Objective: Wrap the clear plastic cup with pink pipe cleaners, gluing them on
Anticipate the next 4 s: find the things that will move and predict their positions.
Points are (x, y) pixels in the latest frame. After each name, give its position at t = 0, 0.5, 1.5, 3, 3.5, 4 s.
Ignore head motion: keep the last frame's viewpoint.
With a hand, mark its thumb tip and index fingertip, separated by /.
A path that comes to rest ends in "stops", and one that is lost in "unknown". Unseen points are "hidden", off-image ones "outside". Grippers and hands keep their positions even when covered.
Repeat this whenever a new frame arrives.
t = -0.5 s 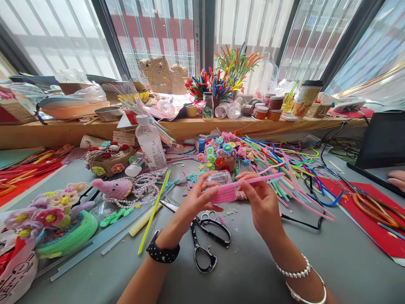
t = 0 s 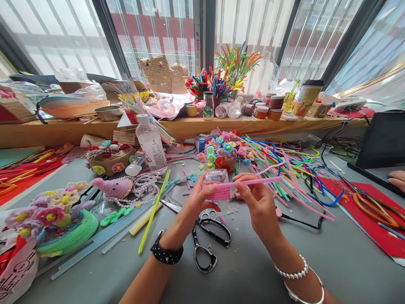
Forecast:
clear plastic cup partly covered in pink pipe cleaners: (217, 185) (217, 183) (217, 185) (184, 173) (178, 169) (176, 170)
pink pipe cleaner: (248, 182) (246, 183) (247, 183) (206, 159) (195, 145) (194, 146)
large black-handled scissors: (199, 232) (199, 232) (199, 232) (198, 228) (242, 220) (223, 207)
left hand: (217, 185)/(214, 172) (219, 186)/(217, 178) (217, 185)/(217, 178) (187, 172)/(182, 163) (175, 167)/(177, 163) (171, 165)/(179, 166)
right hand: (239, 185)/(238, 186) (237, 185)/(235, 185) (237, 185)/(235, 185) (211, 245)/(206, 233) (244, 239)/(248, 244) (222, 226)/(222, 214)

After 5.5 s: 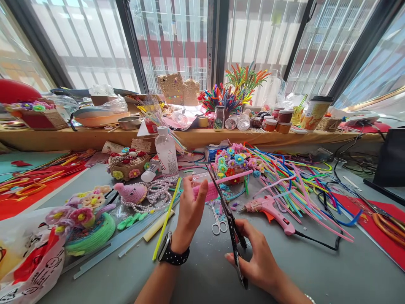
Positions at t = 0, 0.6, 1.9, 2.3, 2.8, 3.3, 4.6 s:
clear plastic cup partly covered in pink pipe cleaners: (204, 187) (208, 189) (211, 191) (211, 190) (211, 191) (201, 185) (226, 202)
pink pipe cleaner: (227, 179) (231, 181) (232, 173) (234, 175) (229, 183) (220, 196) hidden
large black-handled scissors: (231, 224) (232, 224) (234, 227) (234, 224) (235, 227) (223, 226) (217, 258)
left hand: (205, 181)/(199, 180) (211, 184)/(205, 183) (214, 186)/(205, 182) (212, 184)/(205, 181) (212, 184)/(204, 182) (201, 181)/(200, 179) (216, 187)/(225, 184)
right hand: (227, 253)/(229, 233) (227, 250)/(232, 243) (229, 250)/(237, 247) (227, 251)/(235, 241) (230, 245)/(236, 247) (222, 240)/(227, 243) (234, 210)/(233, 201)

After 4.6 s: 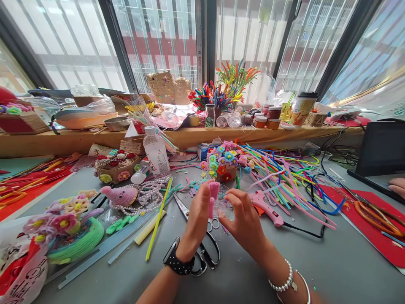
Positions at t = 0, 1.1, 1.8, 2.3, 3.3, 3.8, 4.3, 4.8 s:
clear plastic cup partly covered in pink pipe cleaners: (216, 199) (205, 207) (205, 211) (207, 208) (206, 210) (206, 211) (202, 206) (232, 197)
left hand: (205, 185)/(216, 182) (179, 198)/(203, 190) (175, 196)/(206, 189) (182, 205)/(204, 185) (178, 200)/(208, 188) (175, 195)/(207, 190) (178, 193)/(203, 184) (224, 197)/(225, 189)
right hand: (224, 207)/(223, 198) (226, 196)/(211, 181) (230, 197)/(214, 179) (233, 198)/(216, 180) (231, 199)/(215, 181) (231, 200)/(217, 181) (220, 196)/(211, 180) (249, 188)/(239, 173)

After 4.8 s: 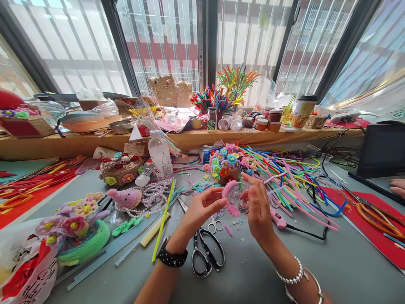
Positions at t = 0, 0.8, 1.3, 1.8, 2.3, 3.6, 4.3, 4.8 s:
clear plastic cup partly covered in pink pipe cleaners: (235, 198) (154, 166) (148, 168) (180, 169) (212, 186) (213, 191) (213, 187) (214, 188)
pink pipe cleaner: hidden hidden hidden (224, 177) (222, 183) (223, 191) (238, 181) (242, 189)
left hand: (228, 199)/(228, 191) (149, 174)/(156, 172) (141, 178)/(153, 172) (177, 176)/(181, 176) (202, 182)/(206, 179) (214, 185)/(211, 178) (216, 191)/(210, 178) (217, 191)/(212, 179)
right hand: (253, 190)/(242, 175) (212, 205)/(210, 209) (214, 207)/(213, 209) (223, 190)/(222, 187) (226, 195)/(227, 190) (216, 204)/(217, 182) (236, 188)/(232, 188) (228, 193)/(225, 192)

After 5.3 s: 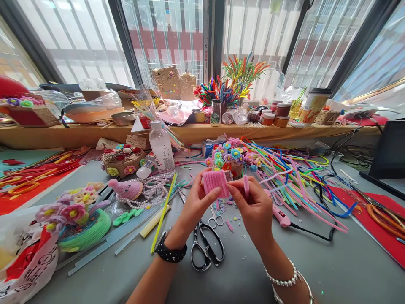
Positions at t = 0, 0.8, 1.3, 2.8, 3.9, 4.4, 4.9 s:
clear plastic cup partly covered in pink pipe cleaners: (216, 183) (217, 184) (210, 179) (209, 186) (218, 191) stops
pink pipe cleaner: (246, 186) (246, 186) (220, 194) (240, 179) (227, 203) (223, 208) (222, 209)
left hand: (221, 187)/(213, 170) (222, 187)/(215, 170) (215, 180)/(211, 172) (219, 183)/(208, 172) (222, 184)/(221, 177) (226, 191)/(222, 176) (228, 195)/(220, 177)
right hand: (230, 187)/(227, 188) (230, 188)/(228, 185) (226, 199)/(218, 174) (237, 181)/(231, 178) (225, 194)/(222, 175) (221, 200)/(220, 175) (217, 203)/(218, 177)

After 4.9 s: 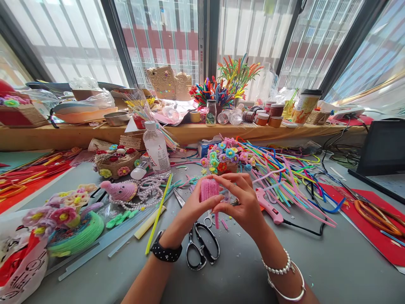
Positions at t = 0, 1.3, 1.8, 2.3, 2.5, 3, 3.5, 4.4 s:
clear plastic cup partly covered in pink pipe cleaners: (213, 193) (216, 194) (217, 196) (204, 183) (207, 186) (215, 192) (210, 185) (217, 193)
pink pipe cleaner: (216, 208) (222, 203) (223, 208) (215, 195) (220, 197) (223, 198) (220, 187) (224, 187)
left hand: (222, 194)/(215, 177) (227, 206)/(214, 171) (228, 209)/(217, 173) (217, 186)/(201, 172) (219, 188)/(203, 175) (215, 190)/(211, 183) (209, 182)/(204, 172) (215, 189)/(211, 180)
right hand: (211, 203)/(212, 176) (222, 199)/(221, 199) (224, 200)/(227, 206) (213, 205)/(220, 172) (210, 202)/(216, 173) (222, 204)/(216, 177) (224, 190)/(226, 172) (239, 177)/(237, 175)

